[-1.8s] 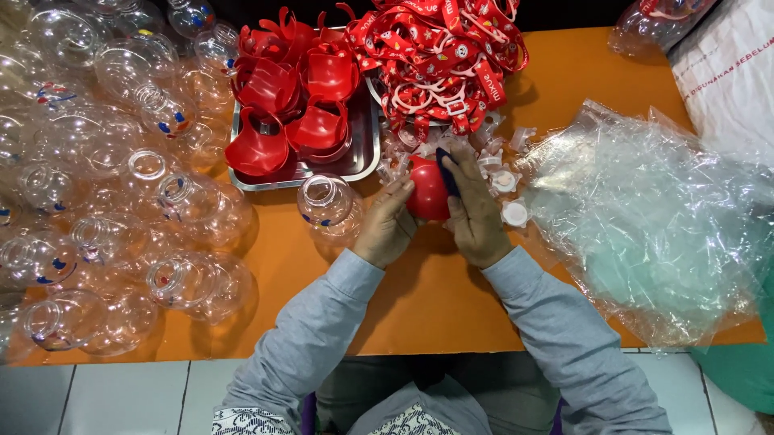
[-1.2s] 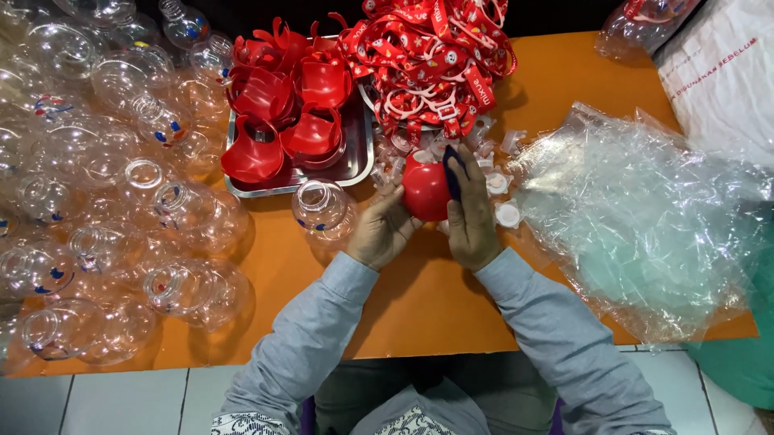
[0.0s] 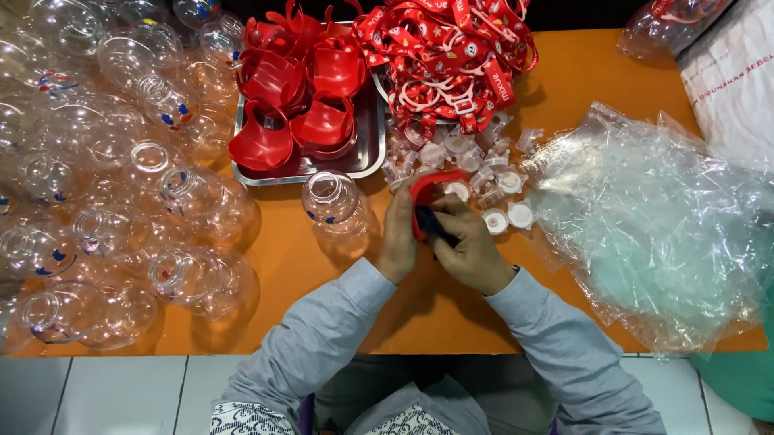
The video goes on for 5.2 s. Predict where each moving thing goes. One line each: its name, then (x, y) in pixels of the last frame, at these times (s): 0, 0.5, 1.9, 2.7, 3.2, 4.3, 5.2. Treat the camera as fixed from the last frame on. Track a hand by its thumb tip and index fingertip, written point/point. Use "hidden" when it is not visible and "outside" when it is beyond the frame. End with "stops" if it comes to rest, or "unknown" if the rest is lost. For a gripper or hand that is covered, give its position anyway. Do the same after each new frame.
red plastic bottle holder shell: (432, 196) (445, 205) (436, 205) (433, 197) (427, 196) (430, 196) (432, 206)
dark blue cloth: (434, 225) (451, 205) (439, 193) (426, 225) (421, 219) (426, 214) (430, 226)
left hand: (400, 192)/(432, 172) (416, 190)/(446, 185) (413, 186)/(442, 179) (417, 184)/(440, 179) (397, 172)/(435, 173) (421, 182)/(441, 188) (425, 192)/(440, 183)
right hand: (424, 228)/(416, 226) (440, 198)/(451, 194) (447, 200)/(436, 185) (423, 230)/(420, 222) (420, 230)/(409, 223) (419, 213)/(419, 207) (424, 224)/(416, 213)

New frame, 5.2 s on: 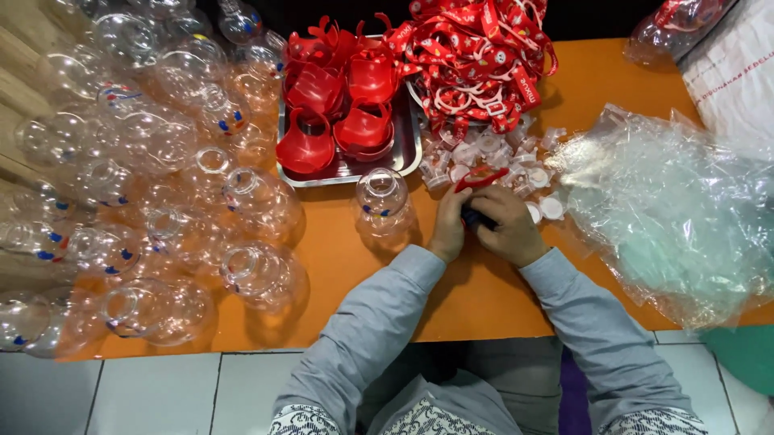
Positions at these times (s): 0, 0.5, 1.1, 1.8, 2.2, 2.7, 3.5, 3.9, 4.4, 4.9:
red plastic bottle holder shell: (475, 198) (468, 189) (456, 189) (460, 186) (460, 176) (462, 185) stops
dark blue cloth: (475, 216) (469, 198) (469, 168) (467, 158) (455, 201) (454, 191) (469, 168) (456, 189) (473, 178) (469, 168)
left hand: (470, 185)/(482, 177) (437, 167)/(466, 165) (445, 160)/(461, 153) (436, 161)/(454, 150) (438, 160)/(469, 151) (436, 164)/(463, 159) (442, 162)/(465, 155) (427, 164)/(449, 159) (437, 167)/(459, 159) (437, 164)/(461, 158)
right hand: (468, 216)/(462, 205) (475, 212)/(466, 200) (458, 167)/(460, 160) (476, 170)/(474, 155) (452, 210)/(443, 198) (461, 197)/(459, 188) (475, 180)/(470, 172) (465, 206)/(460, 191) (464, 176)/(467, 171) (476, 181)/(469, 170)

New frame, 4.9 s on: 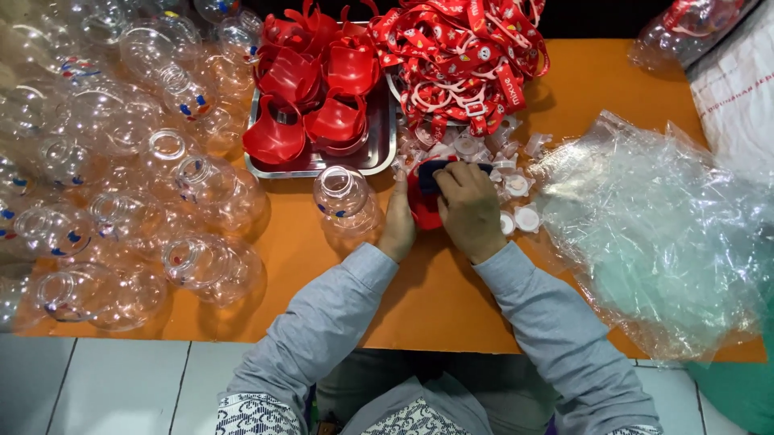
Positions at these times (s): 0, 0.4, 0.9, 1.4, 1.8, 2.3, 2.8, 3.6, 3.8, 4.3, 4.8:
dark blue cloth: (437, 175) (426, 194) (441, 171) (425, 196) (421, 204) (422, 195) (423, 217) (418, 198) (425, 192) (427, 190) (443, 167)
right hand: (443, 189)/(437, 177) (419, 197)/(418, 192) (445, 186)/(440, 174) (417, 205)/(412, 193) (419, 213)/(410, 196) (425, 208)/(418, 194) (425, 227)/(415, 227) (412, 205)/(408, 200) (434, 205)/(428, 196) (420, 192)/(418, 187) (445, 182)/(438, 177)

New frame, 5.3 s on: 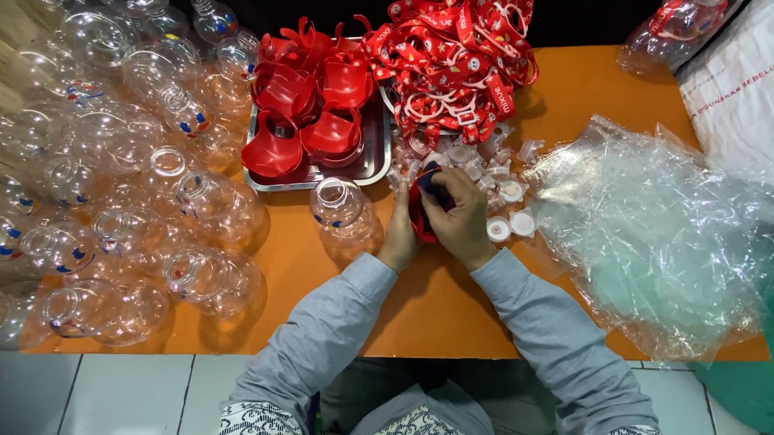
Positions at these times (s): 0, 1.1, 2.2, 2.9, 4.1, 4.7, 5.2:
red plastic bottle holder shell: (423, 210) (422, 200) (446, 186) (441, 190) (437, 182) (433, 185) (440, 189)
dark blue cloth: (433, 186) (418, 230) (478, 175) (452, 185) (434, 196) (435, 191) (442, 194)
left hand: (403, 183)/(431, 177) (398, 179)/(426, 178) (451, 205)/(459, 199) (444, 216)/(458, 208) (419, 208)/(432, 196) (416, 189)/(432, 173) (437, 232)/(450, 230)
right hand: (423, 188)/(425, 184) (409, 245)/(407, 234) (463, 189)/(456, 159) (448, 215)/(432, 172) (424, 220)/(417, 180) (430, 212)/(423, 169) (442, 210)/(428, 174)

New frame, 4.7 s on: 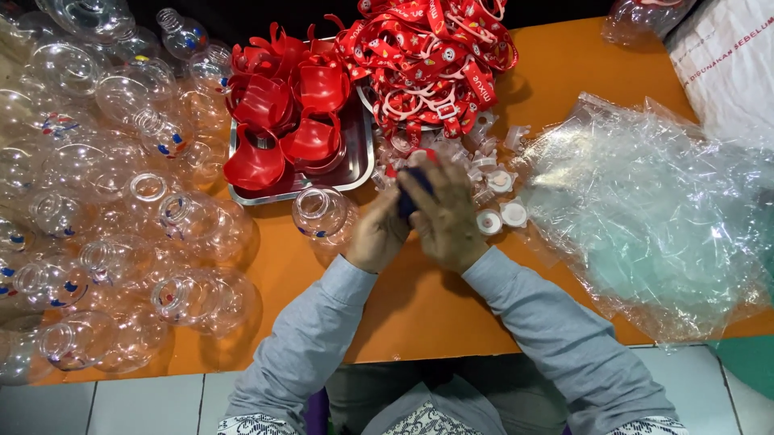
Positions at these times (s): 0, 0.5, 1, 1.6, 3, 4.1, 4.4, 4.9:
red plastic bottle holder shell: (414, 184) (422, 187) (421, 190) (424, 202) (409, 183) (417, 190) (412, 184) (412, 198)
dark blue cloth: (414, 191) (420, 194) (439, 174) (434, 172) (406, 194) (456, 170) (457, 172) (415, 229)
left hand: (397, 188)/(412, 171) (424, 231)/(436, 228) (407, 202)/(421, 184) (410, 206)/(425, 190) (378, 180)/(398, 171) (386, 186)/(397, 169) (399, 197)/(376, 166) (388, 193)/(408, 177)
right hand: (410, 212)/(399, 169) (421, 211)/(403, 175) (443, 193)/(428, 154) (448, 184)/(434, 153) (398, 216)/(387, 182) (449, 191)/(438, 162) (445, 188)/(435, 158) (403, 223)/(400, 217)

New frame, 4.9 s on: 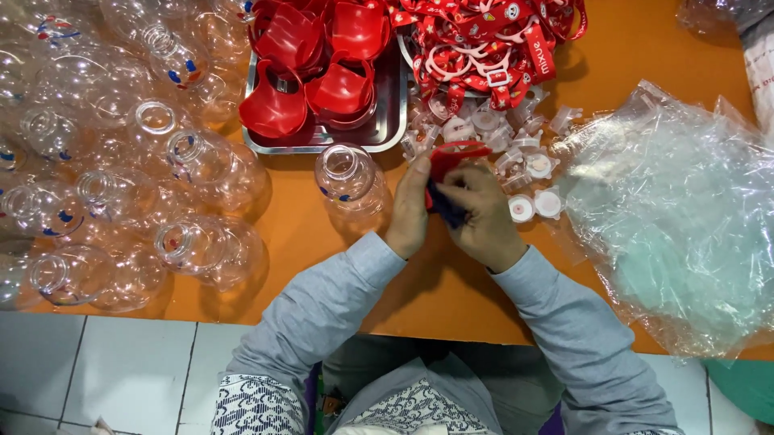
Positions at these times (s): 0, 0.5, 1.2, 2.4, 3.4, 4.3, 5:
red plastic bottle holder shell: (450, 170) (448, 175) (448, 195) (447, 193) (440, 176) (438, 175) (442, 169)
dark blue cloth: (447, 204) (440, 215) (462, 162) (458, 168) (445, 167) (436, 173) (435, 190)
left hand: (425, 162)/(448, 147) (432, 146)/(459, 153) (433, 161)/(454, 149) (423, 167)/(452, 155) (415, 156)/(438, 141) (414, 146)/(452, 145) (413, 150)/(438, 144)
right hand: (436, 197)/(433, 189) (442, 209)/(426, 204) (453, 165)/(469, 145) (450, 167)/(458, 149) (452, 178)/(441, 154) (447, 187)/(441, 169) (448, 211)/(433, 198)

